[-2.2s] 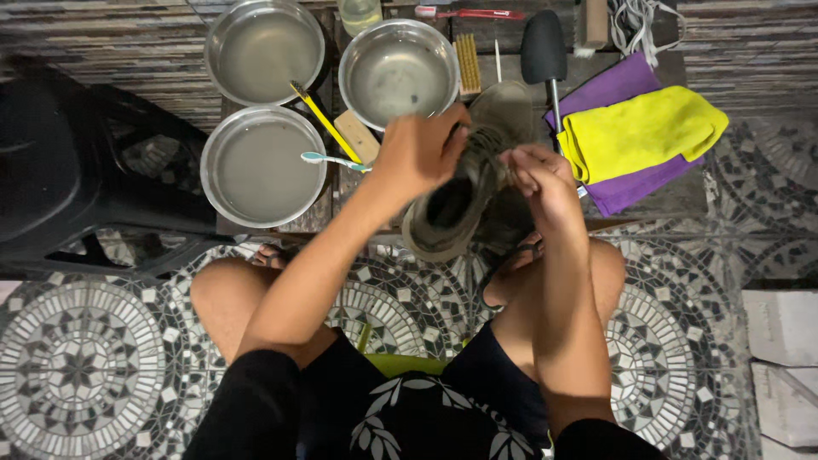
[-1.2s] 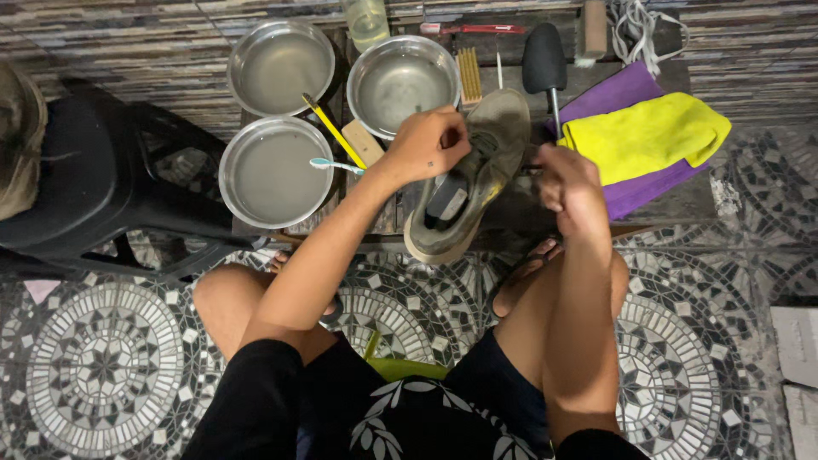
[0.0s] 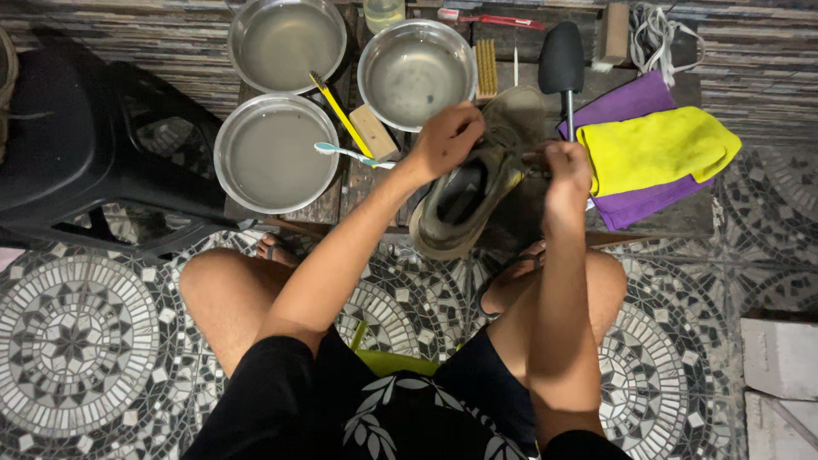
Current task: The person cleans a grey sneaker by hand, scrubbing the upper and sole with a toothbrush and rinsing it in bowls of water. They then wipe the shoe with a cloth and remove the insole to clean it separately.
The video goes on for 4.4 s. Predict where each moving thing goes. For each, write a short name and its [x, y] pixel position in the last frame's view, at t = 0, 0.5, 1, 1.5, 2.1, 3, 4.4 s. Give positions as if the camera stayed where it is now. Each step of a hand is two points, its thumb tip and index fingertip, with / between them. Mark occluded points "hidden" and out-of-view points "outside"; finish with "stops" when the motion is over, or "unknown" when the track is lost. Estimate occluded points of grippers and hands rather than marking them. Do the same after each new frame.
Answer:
grey sneaker: [481, 175] [483, 175] [491, 178] [497, 167] [498, 169] [522, 132] [491, 154]
dark grey shoelace: [514, 146] [506, 136] [501, 143] [504, 140] [480, 138] [526, 140] [497, 166]
left hand: [487, 120]/[482, 131] [496, 145]/[488, 143] [486, 134]/[485, 147] [479, 113]/[478, 125] [419, 83]/[392, 116] [482, 228]/[468, 137] [440, 212]/[449, 169]
right hand: [551, 146]/[545, 149] [527, 148]/[583, 129] [512, 190]/[530, 183] [527, 193]/[531, 186] [533, 194]/[541, 186] [505, 207]/[524, 201] [503, 192]/[511, 190]

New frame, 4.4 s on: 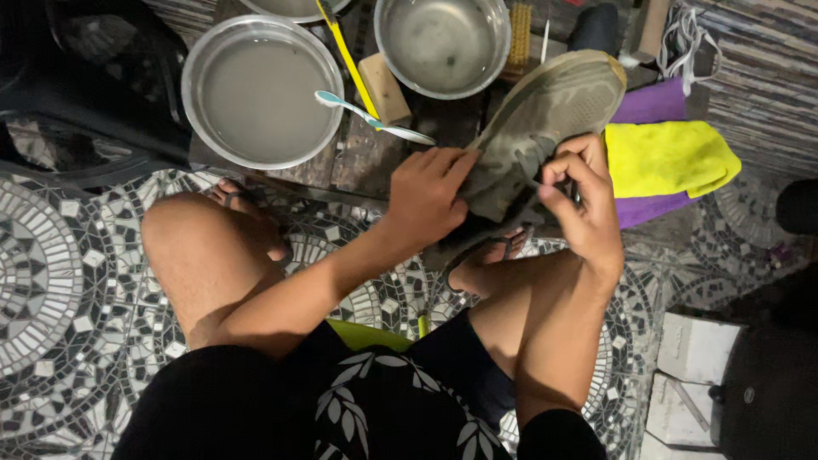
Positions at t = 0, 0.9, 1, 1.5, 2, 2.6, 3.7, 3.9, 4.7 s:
grey sneaker: [530, 143] [517, 157] [518, 159] [516, 157] [527, 157] [526, 158] [534, 165] [535, 162] [531, 159]
dark grey shoelace: [537, 158] [537, 134] [539, 130] [535, 121] [550, 129] [544, 125] [545, 132] [536, 125] [621, 152]
left hand: [457, 196]/[477, 150] [510, 148]/[502, 128] [526, 128]/[511, 118] [515, 109]/[494, 118] [521, 105]/[495, 118] [522, 111]/[498, 122] [534, 128]/[515, 133] [536, 131]/[517, 136] [522, 121]/[504, 128]
right hand: [540, 188]/[545, 187] [550, 149]/[552, 154] [559, 139]/[557, 149] [525, 128]/[533, 123] [559, 142]/[559, 142] [559, 129]/[560, 134] [562, 143]/[556, 172] [538, 129]/[540, 150] [738, 186]/[736, 174]

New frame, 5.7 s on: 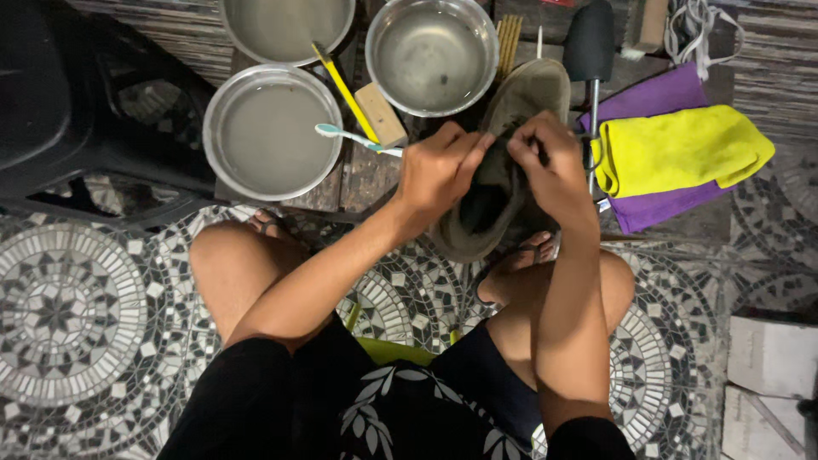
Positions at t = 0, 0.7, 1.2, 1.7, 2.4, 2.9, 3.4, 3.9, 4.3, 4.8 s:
grey sneaker: [504, 161] [509, 153] [510, 173] [517, 179] [496, 174] [493, 174] [501, 171] [505, 174] stops
dark grey shoelace: [511, 138] [542, 135] [518, 157] [525, 161] [501, 163] [506, 152] [512, 149] [523, 148] [521, 145] [524, 153]
left hand: [489, 142]/[483, 143] [512, 148]/[491, 136] [508, 175]/[501, 169] [511, 180]/[506, 173] [447, 207]/[467, 181] [510, 150]/[510, 150] [499, 119]/[513, 128] [525, 152]/[533, 156] [497, 106]/[510, 120] [525, 169]/[533, 159]
right hand: [509, 138]/[516, 146] [598, 125]/[615, 116] [530, 169]/[539, 165] [532, 141]/[530, 148] [527, 157]/[529, 149] [525, 169]/[522, 154] [526, 166]/[528, 154] [532, 171]/[537, 161] stops

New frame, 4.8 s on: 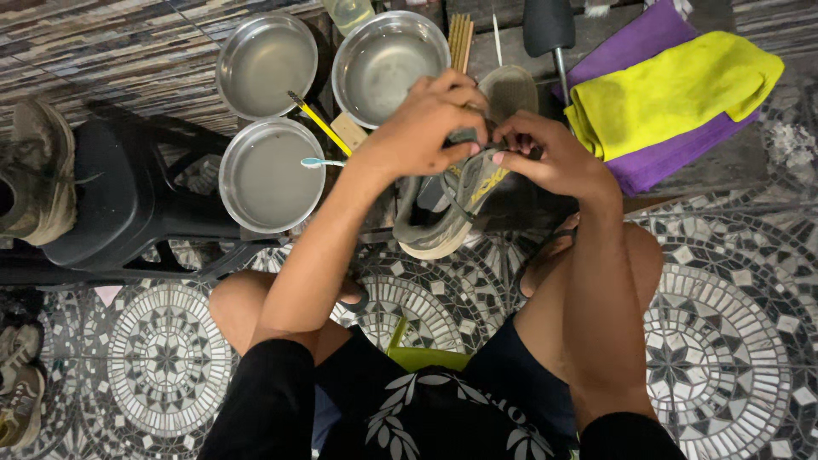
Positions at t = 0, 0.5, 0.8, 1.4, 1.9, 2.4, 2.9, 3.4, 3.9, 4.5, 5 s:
dark grey shoelace: [473, 141] [474, 142] [475, 132] [478, 139] [485, 139] [468, 133] [481, 139] [490, 145] [475, 140] [486, 141] [498, 142]
left hand: [478, 155]/[483, 144] [463, 131]/[470, 130] [453, 102]/[459, 107] [475, 150]/[486, 142] [473, 120]/[473, 125] [437, 37]/[438, 44] [439, 118]/[462, 100] [486, 163]/[494, 145] [424, 92]/[438, 80] [433, 124]/[430, 97] [486, 168]/[480, 155]
right hand: [493, 158]/[497, 147] [494, 157]/[494, 146] [495, 157]/[497, 146] [498, 159]/[500, 148] [513, 170]/[515, 155] [524, 175]/[527, 165] [524, 170]/[523, 161] [511, 163]/[510, 149] [519, 170]/[519, 159] [514, 156]/[509, 156] [517, 161]/[513, 150]

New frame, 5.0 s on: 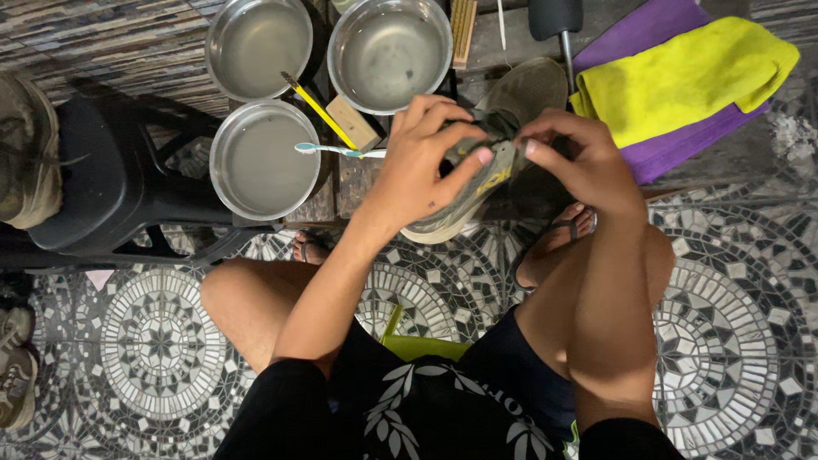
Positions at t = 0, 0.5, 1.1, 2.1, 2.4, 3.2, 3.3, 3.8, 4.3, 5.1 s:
dark grey shoelace: [501, 128] [507, 127] [497, 135] [491, 126] [499, 120] [502, 114] [498, 111] [496, 111] [490, 105] [482, 85]
left hand: [487, 156]/[482, 142] [482, 179]/[488, 171] [488, 204]/[468, 197] [498, 212]/[477, 204] [503, 179]/[474, 176] [488, 109]/[492, 111] [483, 103]/[488, 110] [488, 104]/[488, 105] [474, 98]/[496, 74] [439, 50]/[454, 46]
right hand: [520, 149]/[516, 137] [612, 116]/[586, 131] [509, 131]/[510, 132] [503, 87]/[508, 91] [517, 106]/[510, 102] [500, 165]/[504, 141] [502, 167]/[505, 142] [503, 164]/[505, 138] [508, 158]/[507, 141] [515, 159]/[512, 143]

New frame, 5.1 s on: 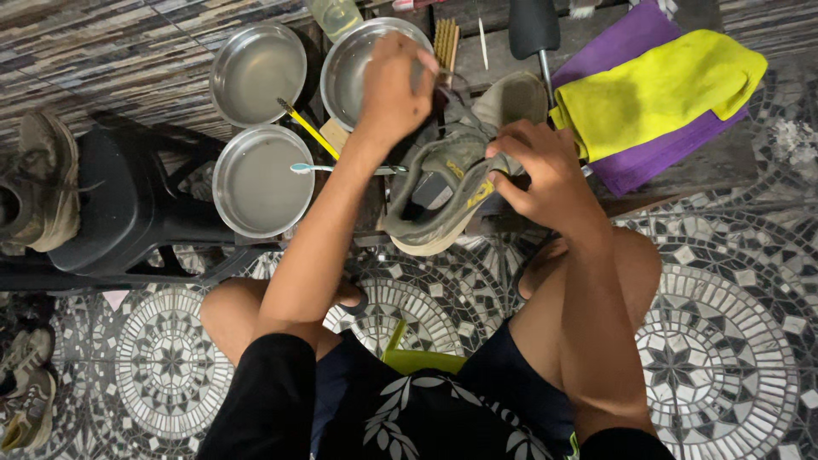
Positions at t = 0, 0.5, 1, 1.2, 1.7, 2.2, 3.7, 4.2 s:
grey sneaker: [463, 164] [466, 166] [464, 164] [466, 165] [480, 166] [483, 165] [470, 167] [475, 166]
dark grey shoelace: [463, 105] [484, 135] [470, 105] [479, 132] [497, 133] hidden [479, 138] [473, 133]
left hand: [420, 74]/[434, 70] [480, 149]/[483, 144] [414, 55]/[416, 51] [484, 141]/[492, 122] [483, 121]/[500, 112] unknown
right hand: [494, 174]/[491, 159] [495, 172]/[490, 157] [493, 173]/[491, 160] [492, 173]/[490, 159] [504, 184]/[504, 175] [503, 181]/[502, 173] [508, 170]/[493, 159] [506, 141]/[499, 139]

